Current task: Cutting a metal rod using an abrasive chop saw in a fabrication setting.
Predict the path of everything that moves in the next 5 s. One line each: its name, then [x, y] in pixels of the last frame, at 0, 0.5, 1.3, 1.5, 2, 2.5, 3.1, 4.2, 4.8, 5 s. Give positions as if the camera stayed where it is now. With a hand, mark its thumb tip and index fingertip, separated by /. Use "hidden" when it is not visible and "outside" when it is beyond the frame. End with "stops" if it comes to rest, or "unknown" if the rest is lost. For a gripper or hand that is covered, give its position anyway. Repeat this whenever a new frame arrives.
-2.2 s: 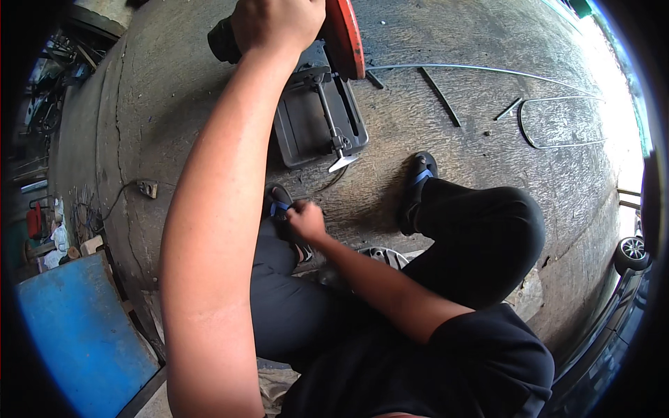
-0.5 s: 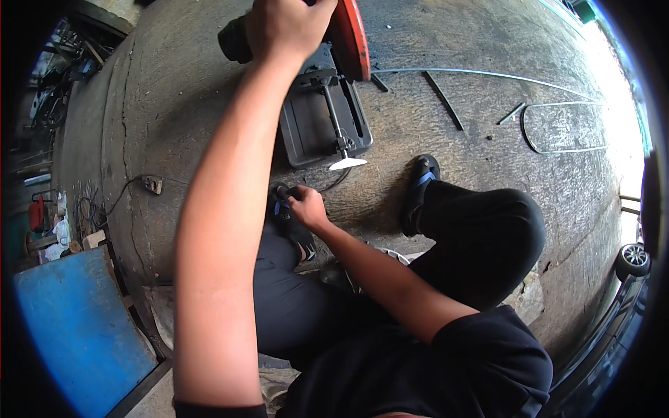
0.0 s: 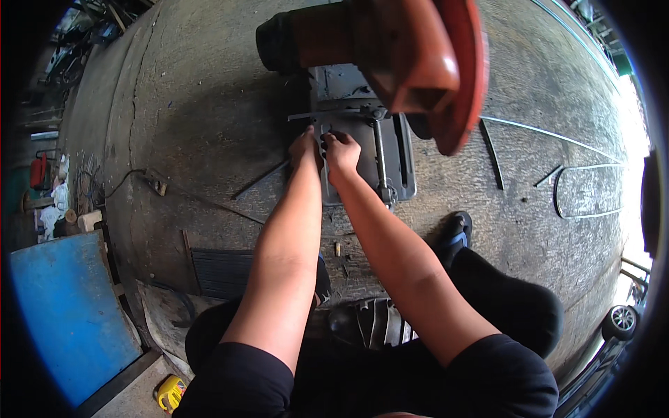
orange abrasive chop saw: [402, 63] [402, 63] [402, 63] [402, 63] [402, 63] [402, 63] [419, 58] [375, 66] [364, 61] [362, 61]
short cut metal rod: [329, 114] [324, 117] [113, 194] hidden [543, 60] [547, 79] [540, 141] [449, 183] [453, 178] [452, 177]
left hand: [308, 125]/[312, 134] [309, 114]/[310, 123] [104, 194]/[123, 169] outside outside/[420, 0] [512, 42]/[474, 8] outside outside outside outside
right hand: [325, 134]/[326, 132] [329, 127]/[329, 127] [169, 112]/[163, 118] [565, 6]/outside [560, 71]/[533, 47] [573, 108]/[558, 90] [525, 133]/[508, 114] [426, 165]/[416, 177] stops

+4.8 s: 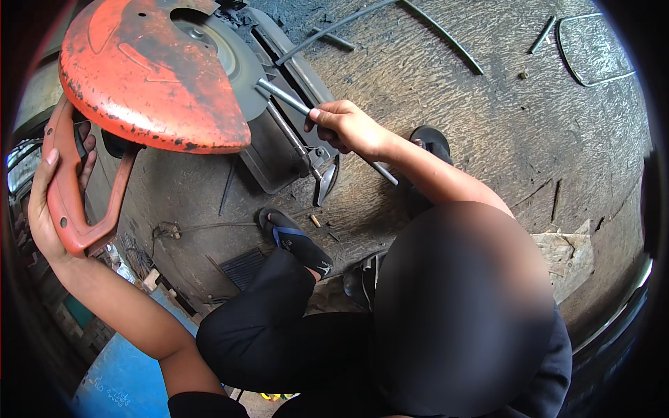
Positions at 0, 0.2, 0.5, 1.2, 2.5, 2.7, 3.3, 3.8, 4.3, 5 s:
short cut metal rod: [329, 125] [328, 126] [327, 128] [332, 111] [325, 114] [327, 115] [334, 119] [329, 119] stops
left hand: [52, 149]/[64, 127] [48, 154]/[62, 131] [47, 147]/[62, 126] [52, 144]/[67, 123] [42, 142]/[62, 121] [46, 145]/[65, 124] [43, 144]/[65, 124] stops
right hand: [312, 112]/[309, 132] [309, 116]/[309, 135] [307, 117]/[309, 135] [321, 109]/[319, 107] [319, 118]/[314, 106] [315, 112]/[313, 114] [316, 103]/[310, 127] [311, 109]/[311, 131] [311, 112]/[315, 130] [312, 113]/[316, 118]

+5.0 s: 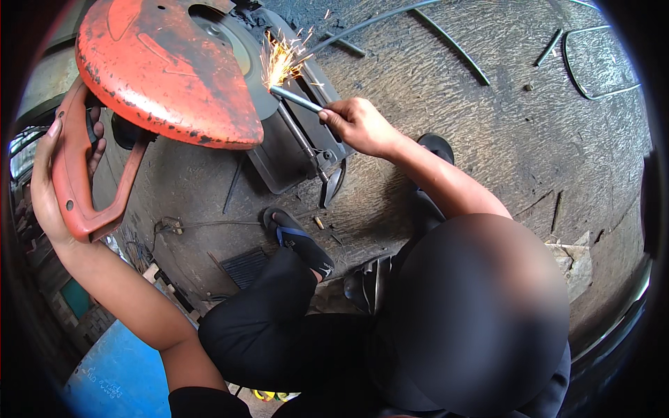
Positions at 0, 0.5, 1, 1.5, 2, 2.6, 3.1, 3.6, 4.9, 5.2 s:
short cut metal rod: [339, 119] [338, 119] [336, 117] [340, 108] [342, 104] [336, 112] [333, 117] [323, 142] [353, 49] [353, 45]
right hand: [322, 116]/[326, 121] [321, 117]/[328, 122] [319, 117]/[330, 124] [330, 101]/[332, 115] [327, 97]/[333, 116] [318, 108]/[326, 122] [322, 114]/[328, 124] [316, 134]/[308, 145] [328, 65]/[328, 55] [325, 66]/[322, 53]

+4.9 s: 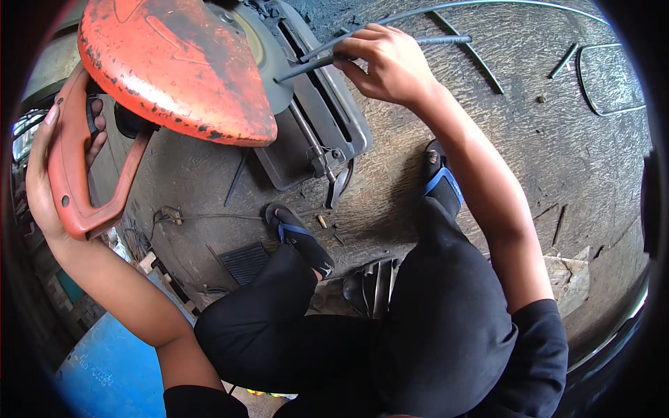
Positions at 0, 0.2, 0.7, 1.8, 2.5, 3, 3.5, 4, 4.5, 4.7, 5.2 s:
short cut metal rod: [372, 47] [372, 43] [369, 69] [351, 112] [346, 126] [349, 127] [346, 132] [343, 135] [347, 129] [348, 139] [339, 138]
right hand: [345, 62]/[345, 52] [342, 63]/[339, 49] [348, 63]/[352, 70] [332, 104]/[337, 112] [333, 119]/[330, 125] [336, 122]/[332, 112] [334, 120]/[323, 128] [329, 131]/[327, 117] [343, 110]/[325, 126] [340, 118]/[320, 136] [326, 124]/[314, 134]

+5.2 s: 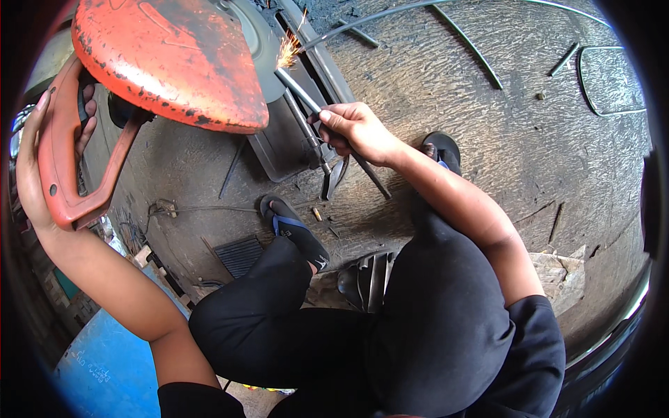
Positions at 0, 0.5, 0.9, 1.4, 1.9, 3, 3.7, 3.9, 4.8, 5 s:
short cut metal rod: [334, 129] [338, 116] [340, 130] [327, 129] [339, 118] [343, 117] [332, 120] [344, 114] [377, 52] [377, 37]
left hand: [43, 106]/[68, 85] [38, 107]/[61, 84] [46, 103]/[71, 85] [40, 109]/[62, 86] [51, 102]/[74, 89] [51, 102]/[75, 86] [41, 103]/[65, 83] [45, 103]/[67, 85] [55, 100]/[77, 84] [46, 100]/[69, 82]
right hand: [321, 115]/[309, 124] [323, 112]/[324, 103] [331, 109]/[316, 124] [316, 118]/[310, 127] [337, 104]/[323, 115] [338, 103]/[321, 109] [319, 115]/[318, 99] [336, 102]/[321, 102] [353, 58]/[352, 47] [350, 45]/[349, 39]

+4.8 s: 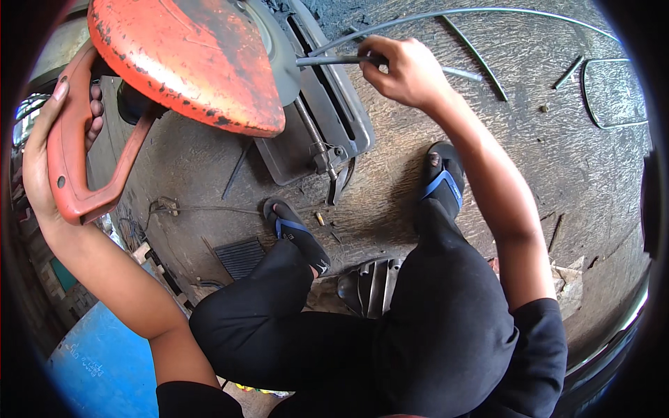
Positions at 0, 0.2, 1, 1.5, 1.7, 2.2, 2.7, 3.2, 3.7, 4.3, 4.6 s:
short cut metal rod: [390, 61] [391, 46] [386, 48] [386, 44] [389, 42] [388, 38] [365, 75] [364, 77] [381, 81] [377, 82] [375, 89]
left hand: [64, 88]/[87, 74] [55, 86]/[80, 71] [51, 93]/[76, 69] [48, 93]/[71, 71] [47, 96]/[69, 77] [49, 94]/[72, 73] [58, 91]/[81, 76] [47, 98]/[71, 78] [46, 98]/[70, 78] [51, 91]/[76, 73] [55, 87]/[80, 71]
right hand: [367, 65]/[365, 54] [364, 52]/[363, 45] [356, 58]/[354, 48] [355, 56]/[350, 46] [359, 55]/[352, 47] [359, 56]/[356, 48] [349, 69]/[352, 81] [346, 77]/[352, 81] [353, 81]/[353, 74] [357, 84]/[358, 78] [360, 84]/[359, 86]

